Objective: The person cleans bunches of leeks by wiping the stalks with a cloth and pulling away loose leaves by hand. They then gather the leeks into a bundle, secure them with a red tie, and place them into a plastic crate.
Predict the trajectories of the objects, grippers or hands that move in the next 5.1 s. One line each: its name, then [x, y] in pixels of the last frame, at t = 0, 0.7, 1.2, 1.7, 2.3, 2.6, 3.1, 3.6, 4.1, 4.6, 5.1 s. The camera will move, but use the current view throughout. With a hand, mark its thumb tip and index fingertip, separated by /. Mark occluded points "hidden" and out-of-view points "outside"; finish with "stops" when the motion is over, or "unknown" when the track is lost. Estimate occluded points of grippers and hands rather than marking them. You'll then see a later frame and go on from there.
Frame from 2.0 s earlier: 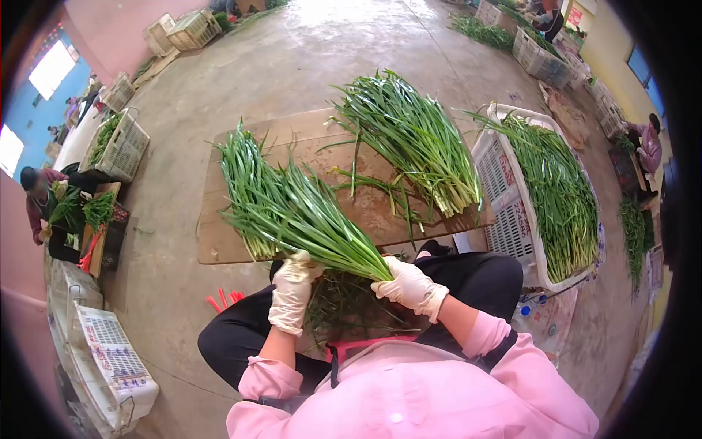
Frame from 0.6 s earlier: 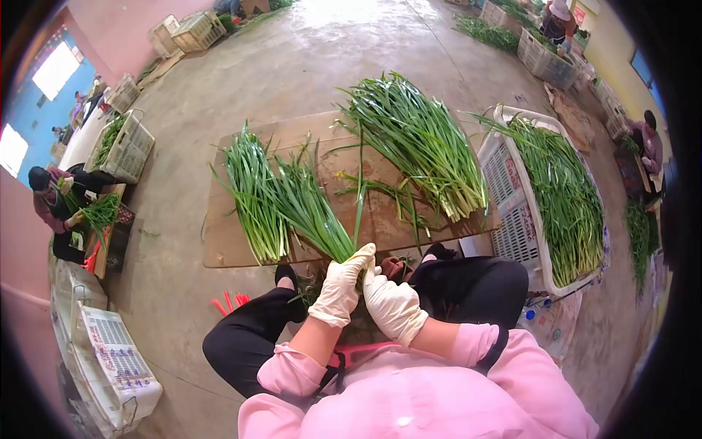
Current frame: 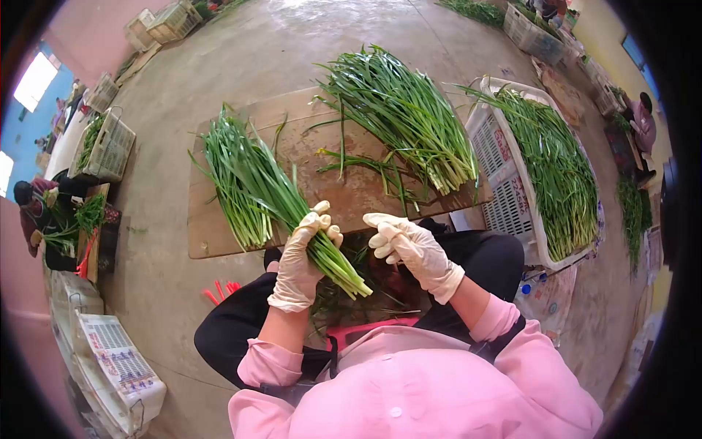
small bunch of green leeks: [285, 200] [272, 125] [230, 187] [234, 173] stops
large bunch of green leeks: [404, 115] [404, 115] [404, 115] [404, 115] [404, 115] [404, 115] [403, 117] [378, 117] [357, 112] [360, 147] [357, 148]
left hand: [313, 219]/[325, 205] [291, 174]/[274, 163] [221, 199]/[219, 200] [220, 188]/[199, 192] [234, 176]/[211, 161] [318, 157]/[304, 139] [366, 112]/[353, 119] [366, 91]/[375, 100] [344, 84]/[343, 94] [307, 157]/[272, 162] [306, 131]/[294, 151]
right hand: [382, 232]/[368, 224] [369, 234]/[361, 220] [368, 229]/[361, 215] [302, 221]/[301, 197] [426, 147]/[461, 111] [456, 120]/[477, 127] [429, 93]/[447, 100] [378, 97]/[367, 101] [355, 102]/[367, 89] [417, 154]/[437, 141] [427, 123]/[434, 131]

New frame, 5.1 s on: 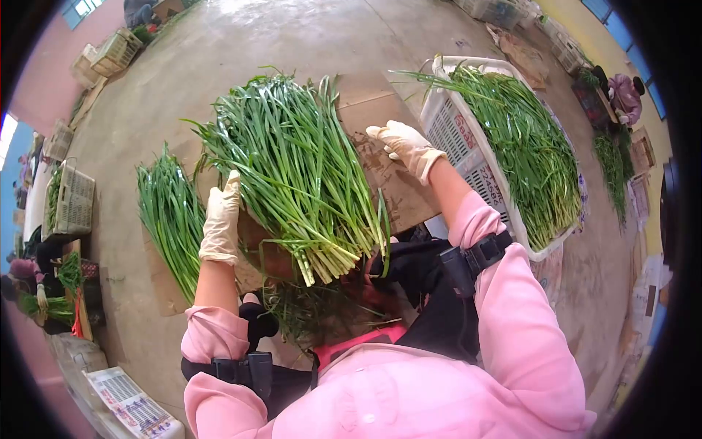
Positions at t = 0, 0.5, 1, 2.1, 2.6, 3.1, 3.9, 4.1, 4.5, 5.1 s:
large bunch of green leeks: [296, 176] [295, 172] [283, 163] [291, 178] [286, 175] [237, 85] [270, 112] [272, 103] [290, 113] [338, 145]
left hand: [235, 173]/[231, 191] [297, 195]/[280, 197] [264, 163]/[280, 159] [245, 178]/[229, 189] [258, 146]/[270, 147] [261, 141]/[235, 73] [239, 130]/[283, 100] [287, 186]/[286, 122] [288, 207]/[284, 121] [297, 278]/[260, 149]
right hand: [371, 130]/[382, 136] [312, 182]/[326, 160] [288, 149]/[279, 169] [339, 137]/[352, 145] [271, 148]/[267, 141] [265, 133]/[252, 63] [288, 179]/[263, 118] [289, 177]/[268, 98] [317, 167]/[287, 100] [336, 92]/[321, 79]

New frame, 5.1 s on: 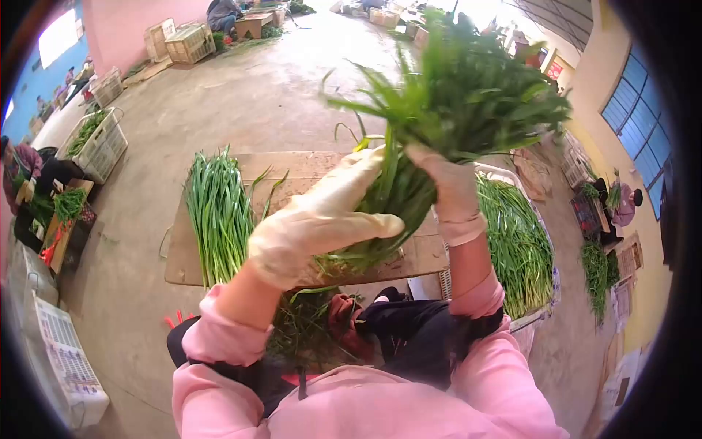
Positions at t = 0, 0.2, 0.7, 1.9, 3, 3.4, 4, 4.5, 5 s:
large bunch of green leeks: [411, 176] [448, 212] [443, 275] [483, 236] [460, 256] [460, 251] [440, 278] [458, 243] [457, 186]
left hand: [390, 215]/[388, 163] [274, 228]/[283, 200] [353, 297]/[356, 254] [274, 329]/[270, 328] [361, 305]/[366, 300] [275, 320]/[267, 313] [356, 228]/[367, 228] [289, 276]/[287, 278] [359, 259]/[328, 229]
right hand: [416, 155]/[410, 148] [497, 166]/[484, 136] [543, 225]/[523, 169] [585, 199]/[577, 142] [547, 213]/[542, 153] [561, 211]/[558, 153] [547, 231]/[546, 192] [554, 167]/[541, 121] [502, 122]/[490, 116]

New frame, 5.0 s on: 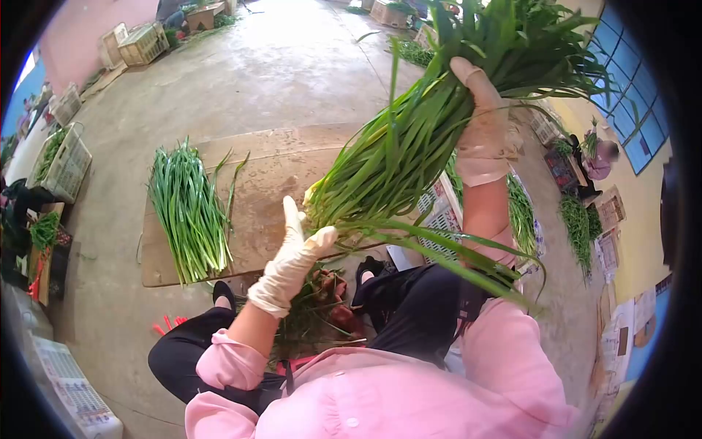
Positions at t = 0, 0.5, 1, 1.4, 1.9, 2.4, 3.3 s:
large bunch of green leeks: [422, 137] [408, 142] [424, 143] [395, 139] [310, 170] [321, 181] [308, 157]
left hand: [328, 227]/[293, 203] [317, 245]/[335, 249] [275, 314]/[273, 316] [368, 252]/[320, 162] [311, 202]/[277, 186] [302, 201]/[271, 206] [337, 196]/[331, 207]
right hand: [462, 67]/[449, 62] [437, 79]/[428, 74] [481, 65]/[470, 63] [404, 55]/[396, 61] [295, 116]/[320, 105] [367, 188]/[382, 180] [354, 218]/[357, 162]

